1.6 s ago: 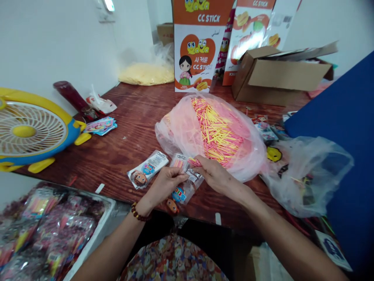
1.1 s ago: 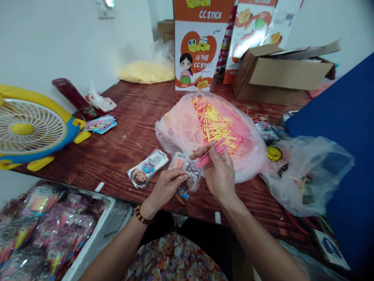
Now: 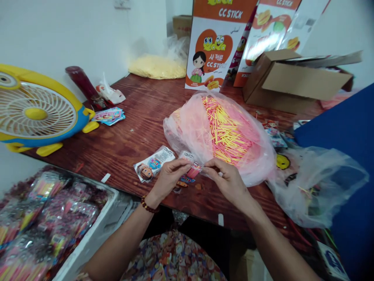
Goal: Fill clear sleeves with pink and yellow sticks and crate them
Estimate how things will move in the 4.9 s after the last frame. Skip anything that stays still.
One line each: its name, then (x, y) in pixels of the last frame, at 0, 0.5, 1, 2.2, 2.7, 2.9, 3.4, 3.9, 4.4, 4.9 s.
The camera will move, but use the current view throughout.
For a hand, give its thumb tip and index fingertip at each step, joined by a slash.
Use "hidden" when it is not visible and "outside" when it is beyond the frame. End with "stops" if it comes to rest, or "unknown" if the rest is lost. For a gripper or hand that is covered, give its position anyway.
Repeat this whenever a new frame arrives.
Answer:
clear cartoon-printed sleeve: (188, 178) (185, 178) (182, 179) (186, 170) stops
clear cartoon-printed sleeve: (154, 163) (154, 163) (154, 163) (154, 163) (154, 163) (162, 160) (159, 165) (164, 163) (179, 176) (191, 190)
bunch of pink sticks: (193, 172) (189, 170) (184, 173) (184, 165) stops
bunch of pink and yellow sticks: hidden hidden hidden hidden hidden hidden (248, 142) (241, 149) (240, 152) (227, 157)
left hand: (190, 167)/(192, 166) (194, 177)/(193, 173) (189, 180)/(187, 176) (163, 156)/(157, 150) (161, 155)/(158, 148) (159, 153)/(157, 150) (156, 149)/(155, 151) (158, 146)/(154, 146) (175, 160)/(170, 161) (194, 173)/(189, 176)
right hand: (204, 168)/(204, 173) (200, 161)/(201, 165) (193, 170)/(192, 171) (237, 152)/(235, 151) (240, 150)/(240, 153) (239, 150)/(240, 154) (241, 145)/(239, 148) (236, 150)/(234, 156) (237, 151)/(235, 154) (223, 157)/(220, 156)

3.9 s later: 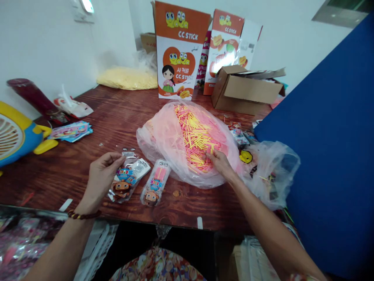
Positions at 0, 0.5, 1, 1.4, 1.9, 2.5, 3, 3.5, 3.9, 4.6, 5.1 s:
clear cartoon-printed sleeve: (124, 176) (136, 188) (153, 199) (153, 204) (159, 196) (152, 196) (150, 192) (147, 186) (145, 184) (147, 187) (146, 190)
bunch of pink and yellow sticks: (210, 151) (210, 153) (195, 160) (168, 175) (181, 164) (173, 171) (164, 173) (158, 178) (154, 174) (152, 175) (150, 180)
left hand: (126, 159)/(123, 159) (144, 171)/(141, 173) (165, 181)/(161, 184) (161, 188)/(158, 196) (160, 189)/(162, 196) (156, 186)/(159, 190) (156, 183)/(158, 184) (156, 177)/(159, 177) (147, 170)/(151, 170) (154, 180)/(158, 175) (156, 184)/(153, 187)
right hand: (206, 153)/(206, 158) (206, 153)/(206, 156) (191, 160)/(189, 160) (168, 181)/(169, 185) (179, 162)/(178, 160) (170, 170)/(166, 170) (164, 169)/(159, 167) (163, 162)/(157, 162) (171, 154)/(167, 155) (156, 173)/(161, 177) (153, 182)/(157, 186)

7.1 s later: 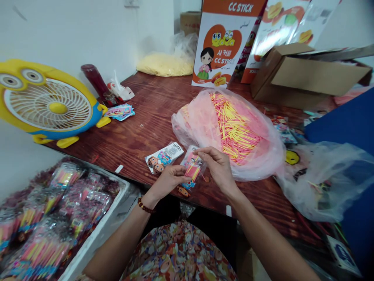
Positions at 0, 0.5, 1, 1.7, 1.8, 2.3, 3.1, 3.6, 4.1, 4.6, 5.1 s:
clear cartoon-printed sleeve: (189, 176) (190, 175) (173, 164) (190, 167) stops
clear cartoon-printed sleeve: hidden hidden hidden (183, 152) (183, 152) (183, 152) (185, 153) (210, 145) (201, 154) (203, 155) (262, 164)
bunch of pink and yellow sticks: (192, 170) (193, 169) (175, 155) (194, 159) stops
left hand: (194, 179)/(194, 176) (196, 177)/(196, 173) (178, 160)/(175, 159) (181, 158)/(179, 151) (173, 154)/(171, 148) (170, 151)/(165, 146) (168, 147)/(167, 149) (172, 143)/(169, 142) (170, 150)/(165, 148) (172, 152)/(166, 150) (182, 152)/(177, 151)
right hand: (200, 153)/(198, 155) (198, 157)/(192, 158) (199, 170)/(196, 171) (251, 147)/(248, 151) (256, 143)/(253, 146) (248, 142)/(244, 142) (248, 135)/(248, 140) (243, 141)/(246, 146) (237, 144)/(238, 146) (246, 140)/(247, 144) (254, 139)/(250, 142)

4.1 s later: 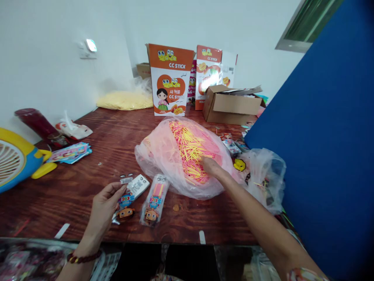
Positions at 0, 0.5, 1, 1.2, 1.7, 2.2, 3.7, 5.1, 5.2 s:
clear cartoon-printed sleeve: (126, 200) (122, 204) (141, 204) (147, 207) (145, 212) (143, 225) (128, 206) (153, 198) (156, 197)
bunch of pink and yellow sticks: hidden (207, 157) (210, 158) (209, 159) (168, 177) (165, 187) (147, 196) (157, 188) (158, 188)
left hand: (128, 187)/(124, 185) (130, 189)/(125, 188) (138, 187)/(136, 187) (151, 190)/(148, 189) (162, 192)/(160, 199) (161, 202)/(159, 209) (149, 192)/(153, 193) (157, 190)/(153, 178) (156, 190)/(151, 178)
right hand: (199, 162)/(200, 164) (203, 159)/(205, 162) (206, 158)/(206, 160) (205, 156)/(203, 158) (167, 181)/(169, 185) (166, 192)/(169, 197) (154, 191)/(150, 178) (201, 167)/(199, 166) (208, 161)/(204, 162)

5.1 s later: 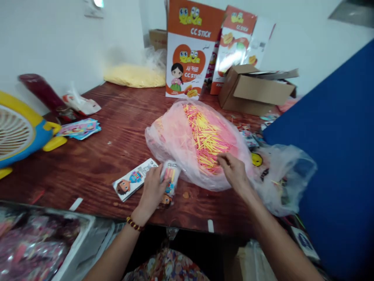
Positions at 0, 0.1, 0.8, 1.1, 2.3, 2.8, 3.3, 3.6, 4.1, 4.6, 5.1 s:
clear cartoon-printed sleeve: (136, 179) (136, 179) (136, 179) (136, 179) (137, 176) (136, 175) (134, 174) (159, 194) (161, 203) (160, 204) (168, 194)
bunch of pink and yellow sticks: hidden hidden hidden hidden (225, 148) (221, 155) (221, 156) (217, 154) (176, 169) (175, 170) (187, 161)
left hand: (169, 176)/(165, 164) (169, 176)/(164, 164) (145, 169)/(141, 162) (146, 170)/(142, 165) (142, 162)/(140, 162) unknown
right hand: (220, 159)/(216, 157) (226, 153)/(221, 154) (221, 154)/(218, 153) (221, 150)/(221, 154) (221, 149)/(222, 153) (220, 155)/(218, 155) (221, 154)/(219, 154) (215, 150)/(212, 150) (176, 174)/(179, 178) (175, 174)/(177, 178) (184, 158)/(181, 158)

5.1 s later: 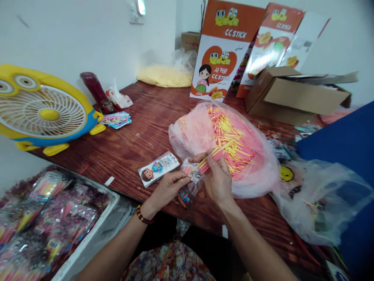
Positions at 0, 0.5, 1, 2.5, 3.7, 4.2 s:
clear cartoon-printed sleeve: (189, 187) (187, 188) (187, 183) (184, 175) (183, 181) (183, 184)
bunch of pink and yellow sticks: (211, 159) (208, 165) (194, 171) (189, 163) (186, 171) (187, 176)
left hand: (191, 178)/(190, 186) (191, 178)/(194, 182) (195, 167)/(196, 169) (191, 169)/(189, 168) (189, 181)/(188, 178) (190, 184)/(188, 182)
right hand: (209, 156)/(206, 155) (204, 163)/(199, 164) (202, 155)/(193, 150) (197, 161)/(198, 162) (195, 157)/(196, 164) (194, 156)/(199, 166)

